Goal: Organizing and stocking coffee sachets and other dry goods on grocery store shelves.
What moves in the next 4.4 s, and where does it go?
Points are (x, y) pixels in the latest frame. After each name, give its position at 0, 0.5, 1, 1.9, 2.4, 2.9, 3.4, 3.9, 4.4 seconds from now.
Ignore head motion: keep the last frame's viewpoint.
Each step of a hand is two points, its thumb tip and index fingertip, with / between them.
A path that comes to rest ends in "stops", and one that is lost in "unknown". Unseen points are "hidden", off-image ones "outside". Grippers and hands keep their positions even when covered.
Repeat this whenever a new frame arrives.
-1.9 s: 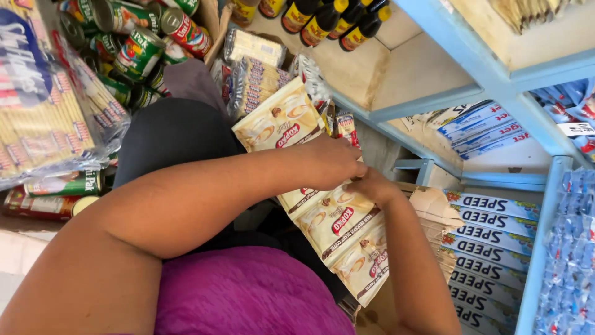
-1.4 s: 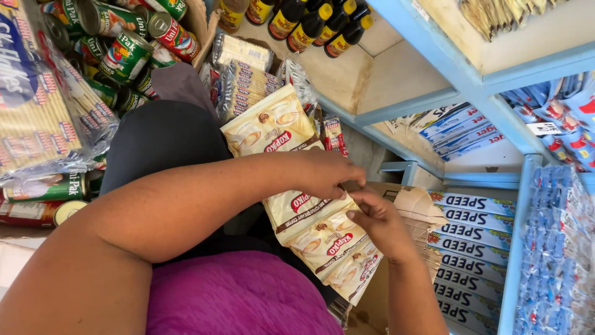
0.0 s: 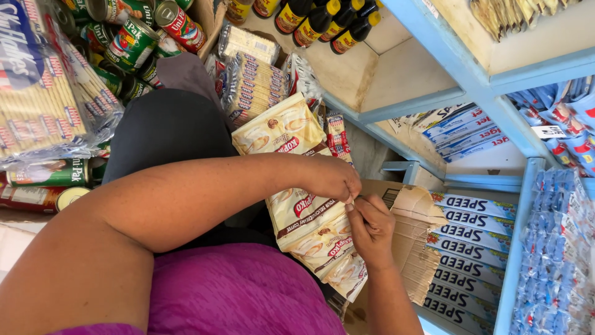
cream Kopiko coffee sachet strip: (309, 210) (315, 209) (319, 208) (314, 210) (315, 211) (313, 212) (315, 216) (444, 164) (393, 160)
left hand: (346, 202)/(347, 200) (356, 193)/(354, 192) (360, 184)/(358, 182) (354, 190)/(359, 185) (363, 195)/(358, 192) (363, 202)/(359, 200) (374, 199)/(371, 194) (362, 98)/(385, 90) (367, 106)/(356, 107)
right hand: (349, 206)/(350, 204) (358, 197)/(360, 200) (373, 191)/(370, 188) (361, 222)/(354, 210) (362, 205)/(360, 199) (364, 207)/(364, 206) (373, 202)/(373, 203) (538, 145)/(520, 139) (498, 179)/(494, 153)

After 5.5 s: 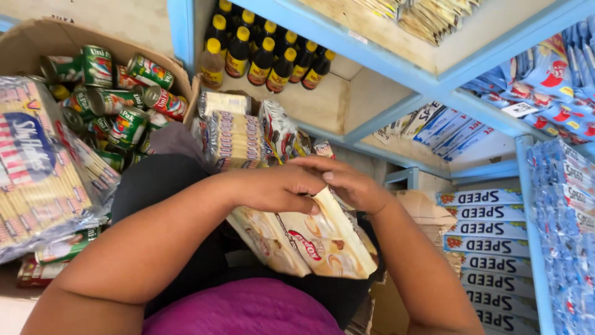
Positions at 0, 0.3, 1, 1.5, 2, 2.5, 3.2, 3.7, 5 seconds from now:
cream Kopiko coffee sachet strip: (311, 237) (312, 244) (305, 251) (308, 263) (307, 267) (306, 269) (309, 262) (306, 263) (288, 247)
left hand: (315, 217)/(312, 211) (312, 216)/(324, 211) (327, 222)/(322, 217) (334, 228)/(325, 223) (335, 233)/(326, 229) (338, 236)/(332, 232) (331, 231)/(327, 228) (328, 233)/(326, 230) (344, 201)/(343, 196)
right hand: (325, 176)/(292, 164) (351, 212)/(345, 200) (346, 222)/(352, 219) (346, 231)/(352, 230) (348, 233)/(351, 234) (345, 234)/(349, 236) (358, 234)/(359, 231) (348, 252)/(356, 248) (364, 207)/(358, 192)

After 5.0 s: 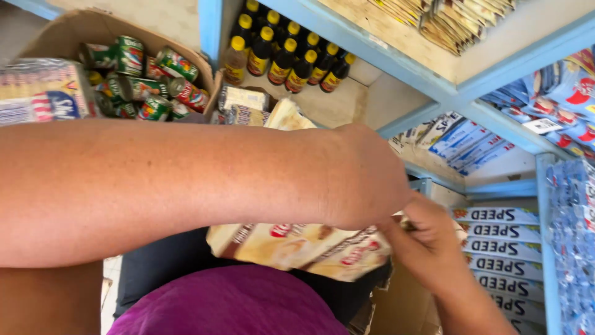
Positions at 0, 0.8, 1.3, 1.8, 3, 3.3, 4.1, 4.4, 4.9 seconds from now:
cream Kopiko coffee sachet strip: (302, 242) (268, 239) (272, 232) (271, 231) (278, 225) (285, 220) (297, 207) (300, 200) (301, 197)
left hand: (362, 204)/(362, 200) (285, 227)/(286, 216) (291, 225)/(284, 217) (292, 223)/(289, 217) (294, 211)/(298, 202) (278, 208)/(286, 187) (272, 187)/(275, 177) (274, 181)/(276, 169) (274, 178)/(275, 168)
right hand: (381, 213)/(377, 197) (297, 221)/(306, 223) (308, 224)/(309, 223) (320, 224)/(307, 221) (311, 216)/(310, 212) (318, 213)/(320, 211) (363, 202)/(360, 202) (378, 193)/(376, 191) (356, 171)/(368, 150)

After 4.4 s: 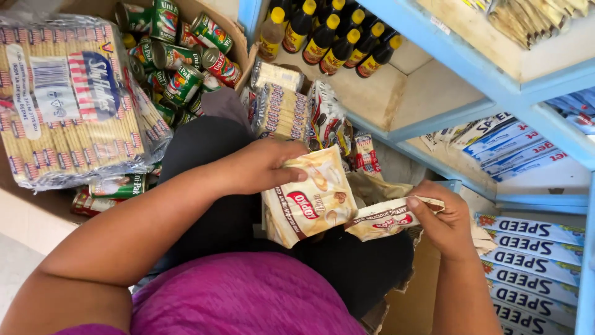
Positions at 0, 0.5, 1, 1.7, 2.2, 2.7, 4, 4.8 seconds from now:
cream Kopiko coffee sachet strip: (327, 201) (329, 197) (327, 194) (323, 186) (347, 255) (344, 266) (330, 256) (332, 256)
left hand: (303, 179)/(306, 166) (303, 174)/(305, 163) (297, 168)/(299, 163) (282, 188)/(297, 171) (307, 205)/(317, 194) (353, 237)/(365, 220) (350, 239)/(339, 231) (343, 247)/(350, 234)
right hand: (411, 203)/(410, 201) (391, 177)/(409, 156) (317, 244)/(319, 233) (355, 209)/(364, 186) (364, 255)/(347, 236) (372, 259)/(370, 226) (354, 241)/(357, 236) (355, 256)/(361, 256)

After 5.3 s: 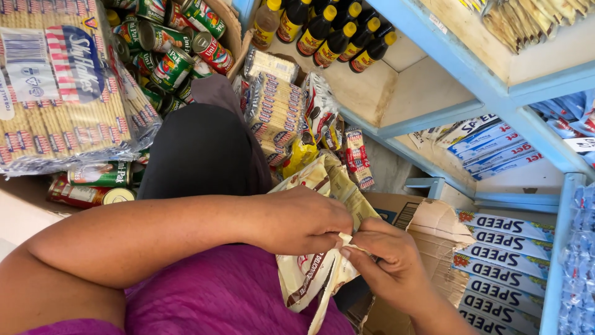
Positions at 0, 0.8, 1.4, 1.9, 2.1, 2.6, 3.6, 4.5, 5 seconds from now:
cream Kopiko coffee sachet strip: (324, 256) (363, 246) (410, 158) (364, 124) (339, 132) (439, 136) (324, 154) (356, 148) (357, 145)
cream Kopiko coffee sachet strip: hidden (306, 222) (265, 136) (258, 149) stops
left hand: (333, 248)/(331, 237) (330, 191)/(330, 185) (265, 53)/(283, 33) (336, 113)/(350, 91) (322, 99)/(334, 87) (389, 107)/(405, 88) (319, 108)/(333, 95) (354, 137)/(372, 79) (361, 131)/(367, 66)
right hand: (344, 253)/(347, 252) (420, 244)/(414, 239) (512, 165)/(516, 164) (457, 93)/(460, 94) (451, 151)/(449, 145) (349, 139)/(317, 129) (349, 148)/(337, 122) (396, 159)/(385, 123) (391, 155)/(390, 126)

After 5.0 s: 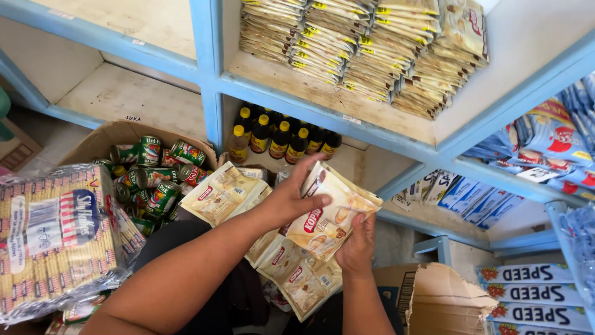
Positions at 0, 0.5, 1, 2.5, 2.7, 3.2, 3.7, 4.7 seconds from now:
cream Kopiko coffee sachet strip: (332, 212) (330, 215) (323, 221) (322, 139) (306, 130) (299, 124) (303, 8) outside
left hand: (328, 201)/(322, 156) (335, 205)/(326, 175) (331, 201)/(318, 192) (299, 153)/(302, 149) (293, 140)/(292, 133) (279, 138)/(282, 120) (279, 52)/(278, 16) outside
right hand: (361, 214)/(356, 192) (359, 210)/(352, 198) (359, 210)/(343, 196) (334, 181)/(336, 159) (327, 156)/(326, 142) (327, 131)/(323, 125) (335, 64)/(324, 27) outside

